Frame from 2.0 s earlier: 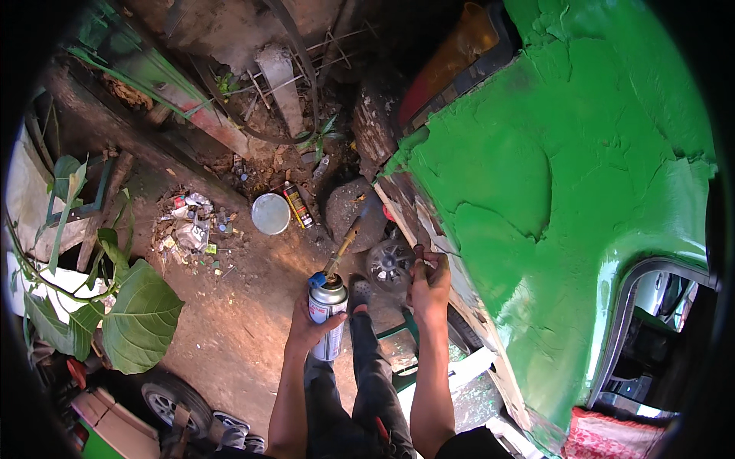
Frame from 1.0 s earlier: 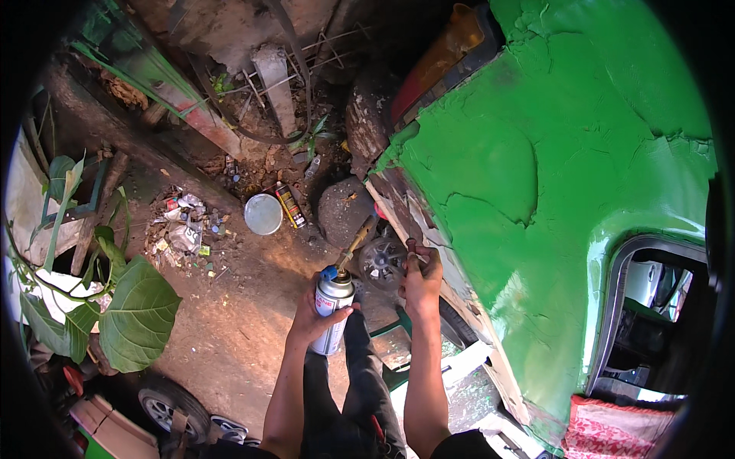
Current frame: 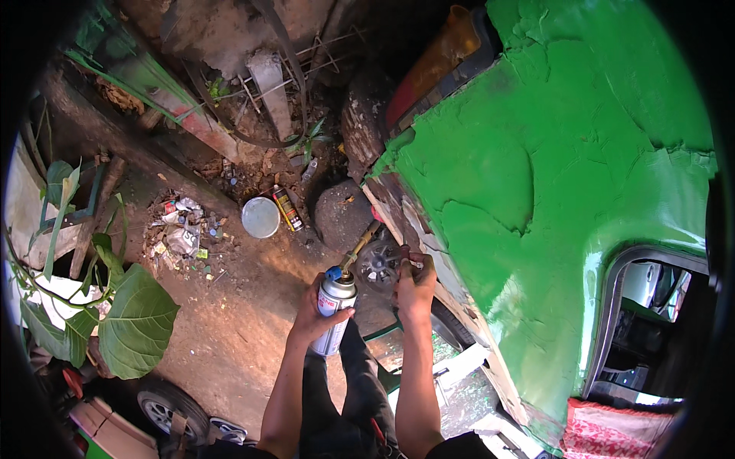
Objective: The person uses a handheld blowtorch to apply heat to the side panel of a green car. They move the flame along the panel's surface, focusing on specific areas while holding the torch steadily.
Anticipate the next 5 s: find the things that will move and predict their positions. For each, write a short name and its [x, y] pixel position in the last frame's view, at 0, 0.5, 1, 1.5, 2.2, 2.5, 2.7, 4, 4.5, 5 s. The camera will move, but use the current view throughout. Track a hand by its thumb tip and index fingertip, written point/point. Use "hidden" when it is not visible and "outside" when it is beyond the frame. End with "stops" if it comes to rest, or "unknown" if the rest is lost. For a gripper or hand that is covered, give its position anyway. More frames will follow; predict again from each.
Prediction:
butane canister blowtorch: [338, 295] [340, 291] [347, 284] [330, 295] [323, 300] [322, 298] [330, 296] stops
red-handled screwdriver: [404, 247] [420, 261] [419, 256] [414, 255] [410, 244] [419, 256] [421, 257] [409, 246] [411, 249] [406, 241]
left hand: [352, 311]/[338, 281] [353, 308]/[342, 276] [361, 301]/[350, 273] [345, 314]/[333, 279] [337, 319]/[322, 281] [337, 318]/[324, 281] [344, 316]/[332, 280] [339, 307]/[325, 269] stops
right hand: [405, 263]/[409, 258] [419, 281]/[423, 279] [420, 275]/[422, 271] [414, 273]/[418, 269] [410, 259]/[414, 255] [417, 276]/[421, 273] [424, 279]/[427, 275] [408, 268]/[412, 263] [408, 267]/[412, 262] [408, 255]/[411, 250]

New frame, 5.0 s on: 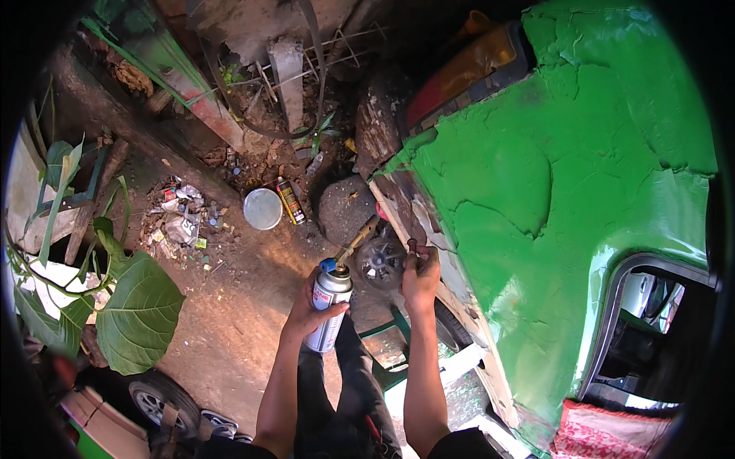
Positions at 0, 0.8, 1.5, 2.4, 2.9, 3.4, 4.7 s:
butane canister blowtorch: [333, 288] [344, 280] [347, 284] [349, 277] stops
left hand: [347, 307]/[333, 268] [358, 297]/[348, 272] [361, 302]/[348, 273] [363, 293]/[351, 265] stops
right hand: [414, 253]/[417, 247] [406, 271]/[412, 270] [414, 260]/[417, 257] [405, 261]/[406, 258] [401, 251]/[402, 248] [403, 261]/[404, 259] [403, 263]/[409, 263]

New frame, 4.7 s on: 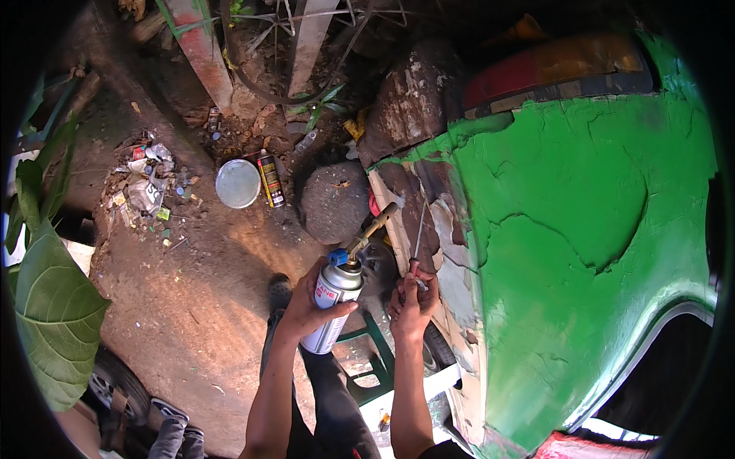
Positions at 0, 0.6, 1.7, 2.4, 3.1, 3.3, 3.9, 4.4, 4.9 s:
butane canister blowtorch: [339, 283] [342, 284] [322, 285] [327, 292] [331, 287] [332, 288] [333, 292] [347, 279] [338, 281]
left hand: [356, 308]/[344, 268] [359, 306]/[347, 264] [339, 311]/[326, 266] [344, 315]/[332, 275] [347, 311]/[335, 270] [350, 313]/[337, 269] [349, 315]/[335, 271] [362, 304]/[352, 264] [354, 303]/[345, 265]
right hand: [410, 275]/[415, 276] [413, 271]/[418, 269] [407, 269]/[411, 274] [405, 274]/[407, 275] [407, 274]/[411, 274] [411, 274]/[415, 276] [411, 273]/[416, 274] [424, 273]/[430, 272] [412, 268]/[417, 266]

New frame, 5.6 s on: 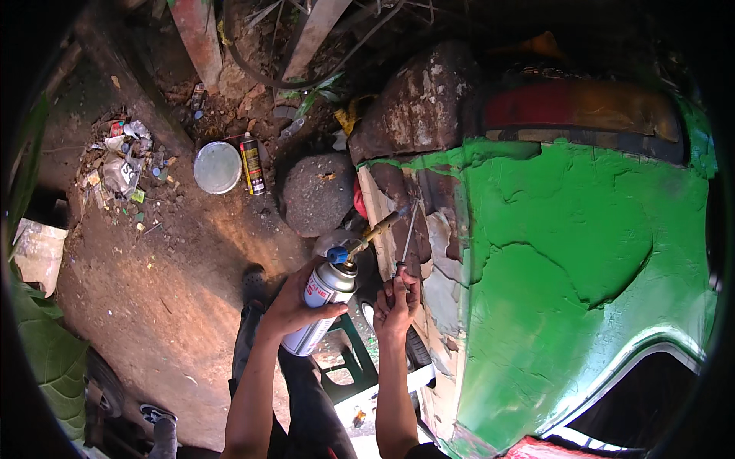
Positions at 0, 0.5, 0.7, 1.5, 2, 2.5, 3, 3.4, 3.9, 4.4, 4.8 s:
butane canister blowtorch: [332, 283] [331, 283] [340, 277] [339, 266] [339, 269] [341, 274] [343, 278] [335, 276] stops
red-handled screwdriver: [403, 260] [410, 266] [409, 264] [401, 239] [405, 250] [404, 246] [402, 249] [402, 238] [400, 245] [402, 239] [406, 246]
left hand: [347, 310]/[337, 265] [348, 310]/[338, 267] [356, 303]/[344, 261] [358, 292]/[345, 248] [358, 294]/[342, 256] [362, 301]/[346, 255] [360, 309]/[343, 251] [354, 303]/[335, 255] stops
right hand: [401, 279]/[403, 278] [408, 287]/[410, 282] [407, 283]/[410, 279] [401, 258]/[402, 252] [400, 266]/[402, 264] [400, 264]/[403, 263] [398, 265]/[402, 262] [400, 257]/[402, 256] [396, 263]/[399, 259] [399, 257]/[402, 256] [403, 263]/[405, 259]

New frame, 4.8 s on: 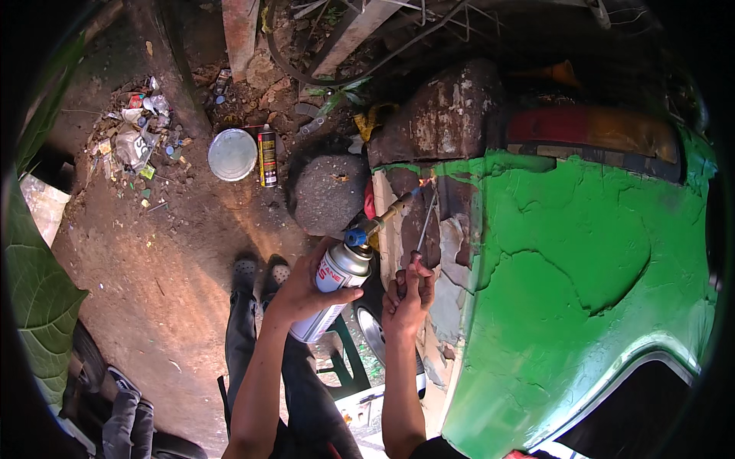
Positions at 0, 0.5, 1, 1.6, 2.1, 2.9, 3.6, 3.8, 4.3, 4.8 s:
butane canister blowtorch: [345, 267] [344, 267] [324, 269] [300, 282] [300, 281] [302, 279] [306, 276] stops
red-handled screwdriver: [418, 249] [413, 238] [415, 254] [417, 233] stops
left hand: [364, 296]/[350, 251] [360, 297]/[347, 249] [342, 298]/[327, 251] [317, 311]/[305, 263] [315, 315]/[306, 253] [317, 309]/[310, 261] [319, 307]/[315, 251] [320, 310]/[319, 254] [326, 309]/[318, 264] [325, 309]/[317, 263]
right hand: [414, 265]/[415, 261] [410, 257]/[411, 252] [411, 273]/[412, 272] [414, 252]/[418, 251] [413, 252]/[416, 252] [410, 256]/[413, 255] [408, 253]/[413, 251] stops

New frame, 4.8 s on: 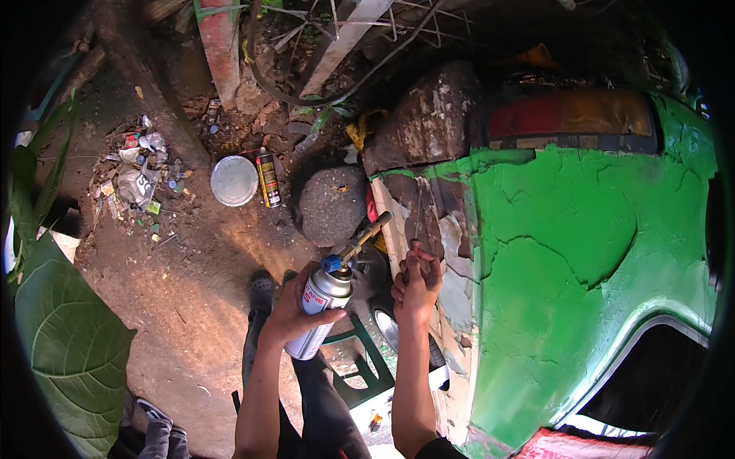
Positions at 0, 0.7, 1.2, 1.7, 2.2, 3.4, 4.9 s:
butane canister blowtorch: [327, 290] [329, 285] [329, 282] [330, 285] [331, 284] [341, 275] [331, 283]
left hand: [343, 315]/[331, 274] [347, 310]/[334, 271] [346, 306]/[334, 268] [347, 308]/[333, 270] [349, 309]/[335, 267] [359, 299]/[347, 257] [349, 310]/[335, 266]

